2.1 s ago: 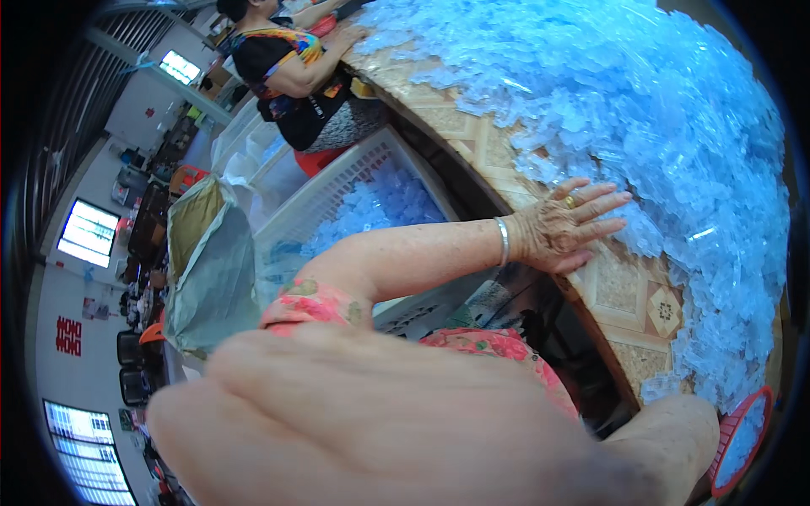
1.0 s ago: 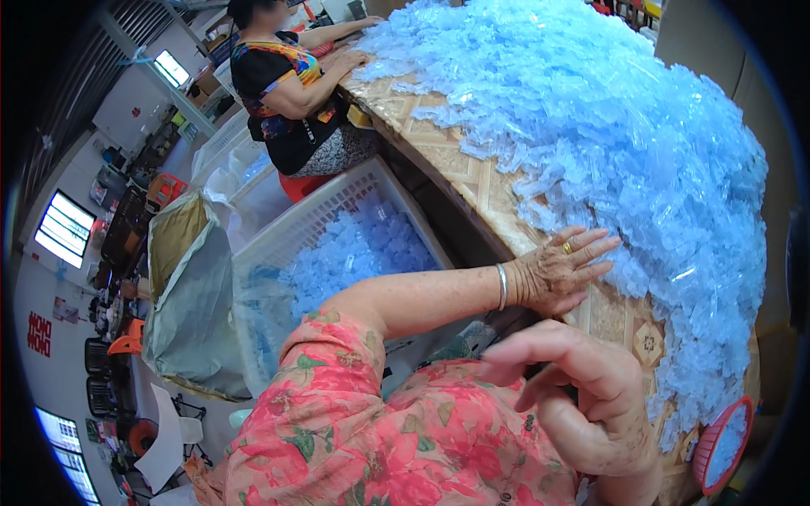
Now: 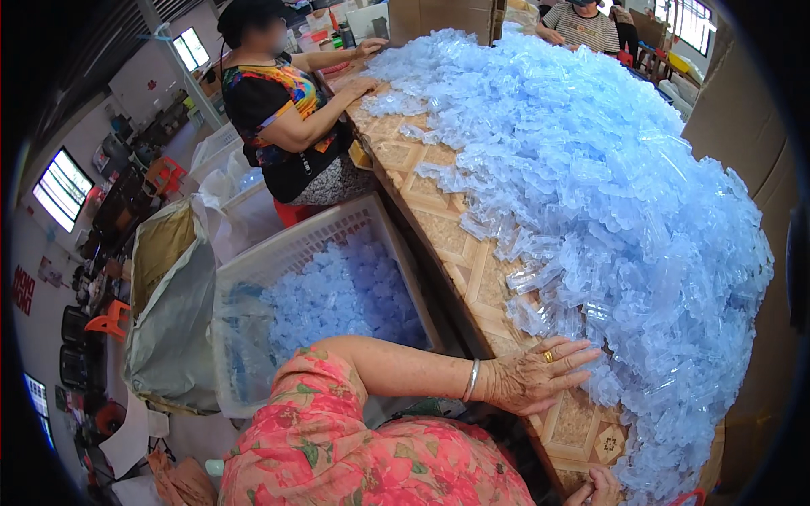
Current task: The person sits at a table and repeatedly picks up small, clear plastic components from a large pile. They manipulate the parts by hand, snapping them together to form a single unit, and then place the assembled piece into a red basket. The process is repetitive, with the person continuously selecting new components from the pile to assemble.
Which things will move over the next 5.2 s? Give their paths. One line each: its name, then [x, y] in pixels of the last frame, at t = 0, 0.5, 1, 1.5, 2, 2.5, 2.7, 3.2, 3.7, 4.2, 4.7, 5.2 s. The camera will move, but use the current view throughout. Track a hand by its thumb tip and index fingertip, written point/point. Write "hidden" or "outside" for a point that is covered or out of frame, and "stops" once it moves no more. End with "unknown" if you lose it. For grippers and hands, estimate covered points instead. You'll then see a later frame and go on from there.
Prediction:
clear plastic shell half: hidden hidden hidden hidden hidden hidden hidden hidden hidden hidden [617, 453] [596, 445]
left hand: [550, 400]/[588, 375] [551, 403]/[588, 359] [451, 87]/[422, 64] [566, 373]/[599, 340] [583, 444]/[625, 410] [574, 442]/[614, 413] [572, 441]/[612, 413] [567, 439]/[602, 413] [576, 441]/[612, 416] [578, 440]/[612, 415] [593, 469]/[634, 434] [593, 436]/[606, 427]
right hand: [594, 480]/[595, 468] [592, 477]/[590, 469] [595, 483]/[592, 478] [592, 484]/[589, 477] [594, 482]/[592, 473] [599, 491]/[604, 481] outside/[651, 493] [672, 473]/[695, 456] [695, 438]/[714, 422] [694, 450]/[711, 437] [612, 463]/[629, 440] [595, 457]/[603, 447]

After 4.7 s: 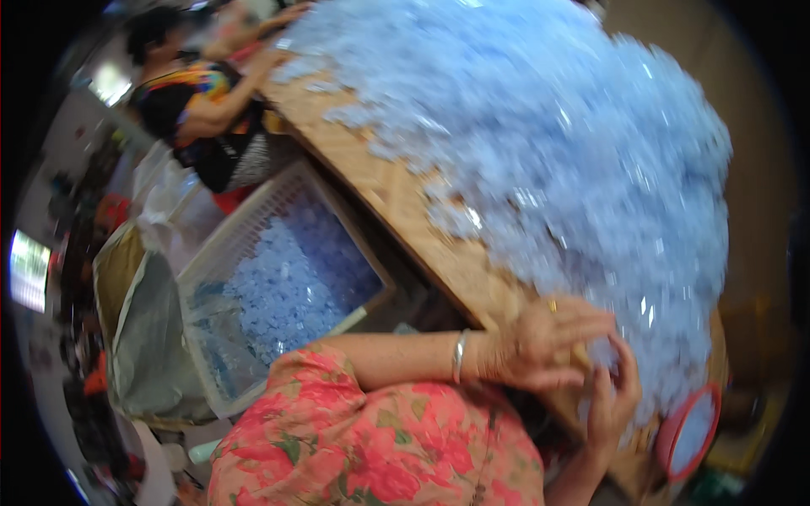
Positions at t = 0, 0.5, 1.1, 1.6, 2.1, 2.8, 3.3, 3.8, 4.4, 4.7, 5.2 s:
clear plastic shell half: [602, 354] [573, 348] [570, 340] [568, 357] [567, 351] [573, 359] [571, 357] [574, 356] [577, 351] [577, 349] [578, 358]
clear plastic shell half: hidden hidden hidden hidden [588, 408] [583, 399] [576, 394] [578, 395] [579, 367] stops
left hand: [576, 375]/[610, 325] [565, 337]/[580, 325] [567, 334]/[584, 323] [559, 369]/[578, 347] [562, 354]/[566, 338] [566, 378]/[579, 345] [560, 380]/[579, 339] [561, 382]/[582, 337] [565, 380]/[586, 335] [564, 371]/[581, 332] [572, 346]/[586, 335]
right hand: [599, 366]/[612, 337] [578, 362]/[584, 350] [564, 365]/[588, 344] [546, 375]/[593, 341] [581, 418]/[611, 407] [569, 414]/[610, 398] [558, 412]/[597, 391] [563, 408]/[586, 395] [589, 379]/[598, 360] [548, 376]/[611, 348] [557, 378]/[607, 349]

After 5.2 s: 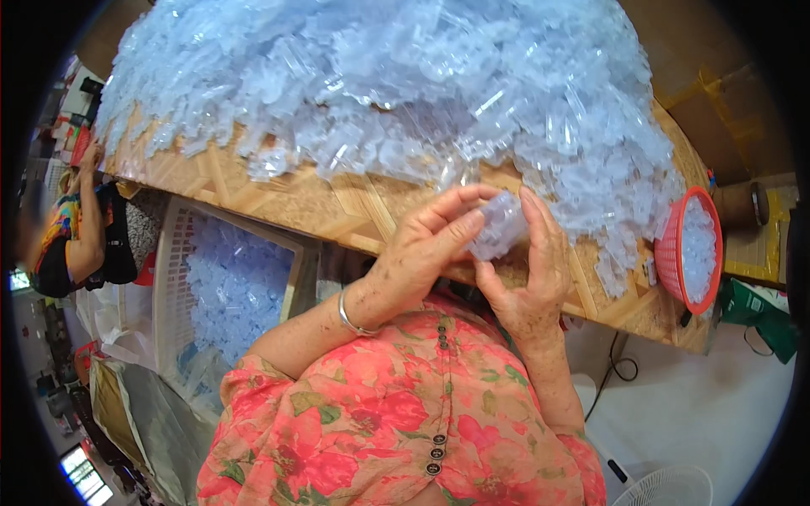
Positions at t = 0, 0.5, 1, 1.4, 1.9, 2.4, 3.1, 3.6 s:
clear plastic shell half: [497, 224] [501, 230] [511, 235] [505, 234] [502, 238] [501, 241] [499, 248] [497, 250]
clear plastic shell half: [502, 228] [505, 233] [516, 238] [510, 237] [507, 241] [505, 245] [503, 252] [501, 254]
left hand: [477, 215]/[495, 193] [489, 232]/[511, 200] [499, 243]/[522, 200] [491, 239]/[515, 205] [486, 241]/[507, 210] [486, 239]/[508, 203] [490, 247]/[509, 211] [488, 249]/[510, 211]
right hand: [490, 257]/[526, 198] [492, 259]/[526, 208] [483, 262]/[543, 202] [479, 262]/[536, 200] [474, 264]/[527, 204] [474, 270]/[530, 206] [474, 270]/[523, 214] [473, 270]/[521, 218]

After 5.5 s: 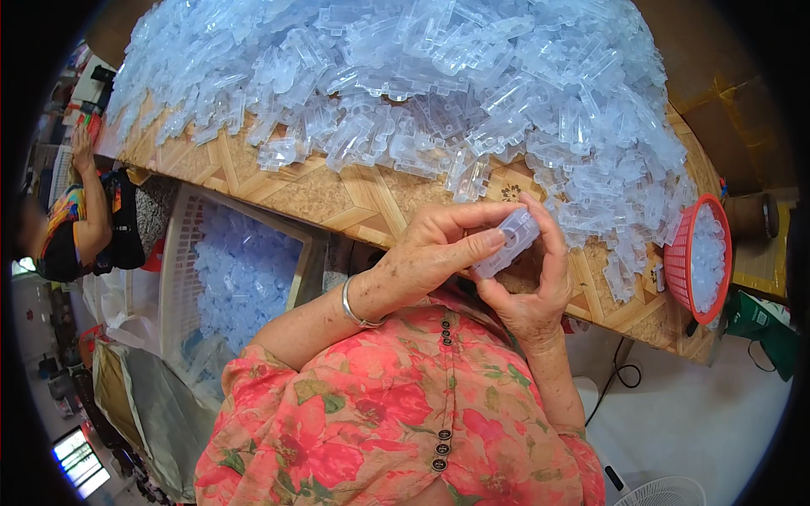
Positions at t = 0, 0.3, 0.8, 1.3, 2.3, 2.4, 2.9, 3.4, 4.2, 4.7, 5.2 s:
clear plastic shell half: [506, 243] [513, 237] [517, 236] [493, 241] [513, 231] [514, 231] [518, 228] [518, 228] [503, 228] stops
clear plastic shell half: [510, 247] [516, 240] [520, 239] [492, 243] [514, 234] [516, 234] [520, 231] [519, 232] [503, 231] [504, 235] [505, 237]
left hand: [499, 236]/[517, 209] [496, 226]/[524, 209] [506, 267]/[527, 211] [487, 253]/[499, 219] [501, 250]/[499, 214] [504, 249]/[501, 212] [513, 248]/[509, 209] [508, 247]/[502, 212] [501, 249]/[500, 206] [499, 252]/[501, 211] [497, 250]/[500, 220]
right hand: [480, 265]/[532, 207] [482, 264]/[540, 202] [476, 262]/[545, 207] [499, 259]/[520, 228] [671, 124]/[662, 113] [670, 124]/[663, 114] [667, 129]/[668, 124] [689, 110]/[684, 97] [538, 275]/[543, 248] [530, 261]/[543, 235] [516, 248]/[522, 225]

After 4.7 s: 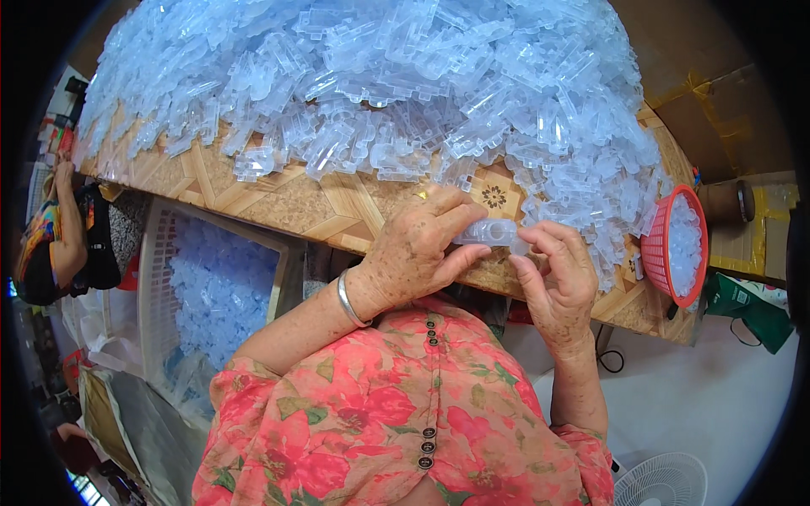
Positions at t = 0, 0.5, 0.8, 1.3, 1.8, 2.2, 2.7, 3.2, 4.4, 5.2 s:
clear plastic shell half: [487, 233] [487, 235] [494, 232] [506, 216] [504, 217] [505, 216] [484, 227] [477, 232] [471, 233] hidden
clear plastic shell half: [487, 235] [487, 237] [495, 233] [507, 217] [506, 218] [507, 218] [485, 231] [478, 235] [472, 236] hidden
small round plastic cap: [519, 247] hidden hidden hidden hidden hidden [535, 229] hidden hidden hidden
left hand: [483, 253]/[483, 212] [480, 250]/[482, 221] [484, 245]/[487, 216] [494, 236]/[495, 207] [490, 233]/[492, 208] [488, 232]/[492, 211] [471, 237]/[474, 204] [474, 231]/[478, 210] [474, 232]/[493, 206] [248, 229]/[251, 196]
right hand: [514, 259]/[525, 234] [499, 247]/[505, 225] [503, 235]/[498, 216] [505, 226]/[505, 211] [501, 225]/[505, 210] [500, 226]/[502, 211] [519, 227]/[523, 200] [504, 228]/[488, 221] [496, 225]/[482, 221] [480, 248]/[467, 236]

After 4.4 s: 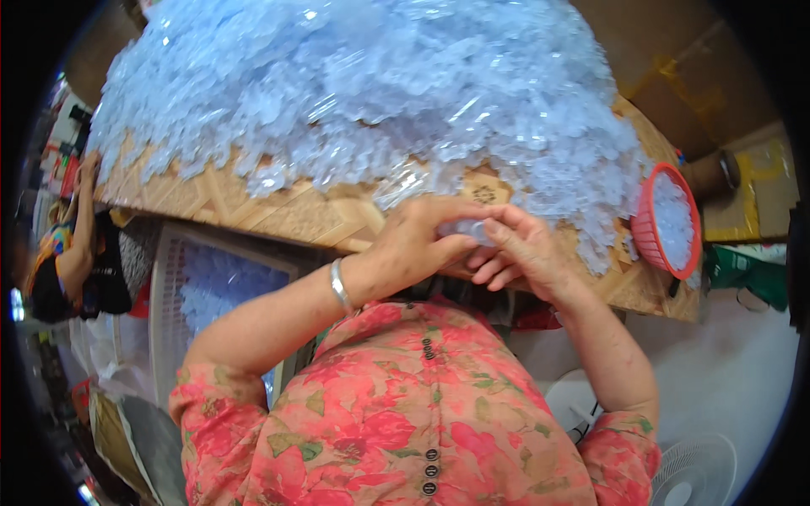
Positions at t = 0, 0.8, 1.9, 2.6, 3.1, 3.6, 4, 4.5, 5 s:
clear plastic shell half: hidden hidden [630, 140] [502, 211] [504, 220] [508, 234] [504, 232] [499, 225] [499, 222]
left hand: [468, 229]/[483, 205] [263, 240]/[265, 210] [443, 230]/[455, 198] [489, 219]/[498, 186] [489, 218]/[500, 193] [489, 223]/[504, 206] [485, 216]/[505, 210] [475, 205]/[503, 205] [473, 198]/[505, 201]
right hand: [487, 220]/[475, 221] [475, 244]/[462, 235] [623, 146]/[620, 127] [493, 243]/[508, 188] [511, 252]/[523, 209] [532, 257]/[520, 212] [564, 237]/[571, 202] [610, 229]/[628, 216] [618, 202]/[632, 181]

